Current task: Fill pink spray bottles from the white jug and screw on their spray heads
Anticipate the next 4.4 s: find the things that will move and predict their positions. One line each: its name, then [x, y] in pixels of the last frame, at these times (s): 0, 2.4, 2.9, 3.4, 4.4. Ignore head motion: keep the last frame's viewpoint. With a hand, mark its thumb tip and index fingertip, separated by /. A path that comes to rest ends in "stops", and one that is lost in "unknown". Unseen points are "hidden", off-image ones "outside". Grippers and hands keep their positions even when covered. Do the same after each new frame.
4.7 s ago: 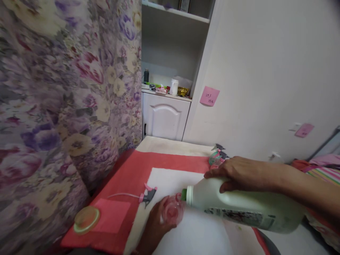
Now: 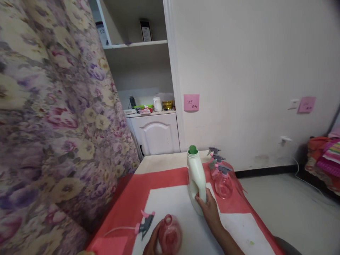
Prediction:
grey and pink spray head with tube: [146, 224] [124, 205] [133, 204] [165, 210] [167, 213]

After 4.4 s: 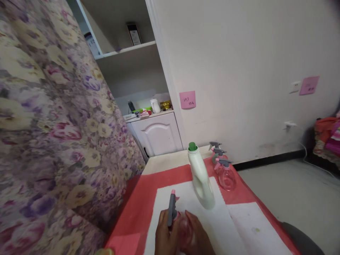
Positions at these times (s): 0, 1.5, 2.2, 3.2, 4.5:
left hand: [180, 216]/[179, 213] [178, 218]/[181, 212] [168, 220]/[172, 211] [175, 208]/[176, 217] [175, 210]/[176, 218]

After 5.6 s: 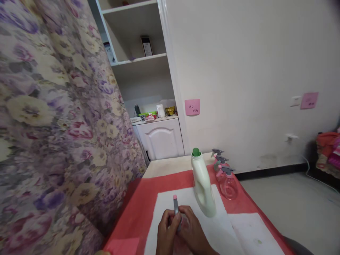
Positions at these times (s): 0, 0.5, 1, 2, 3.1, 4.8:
left hand: [180, 212]/[179, 219] [180, 212]/[179, 219] [180, 212]/[179, 218] [180, 212]/[179, 217] [180, 212]/[179, 217] [171, 231]/[177, 226]
right hand: [177, 219]/[176, 215] [176, 220]/[175, 218] [176, 220]/[177, 216] [176, 221]/[178, 216] [178, 220]/[177, 217] [178, 242]/[186, 217]

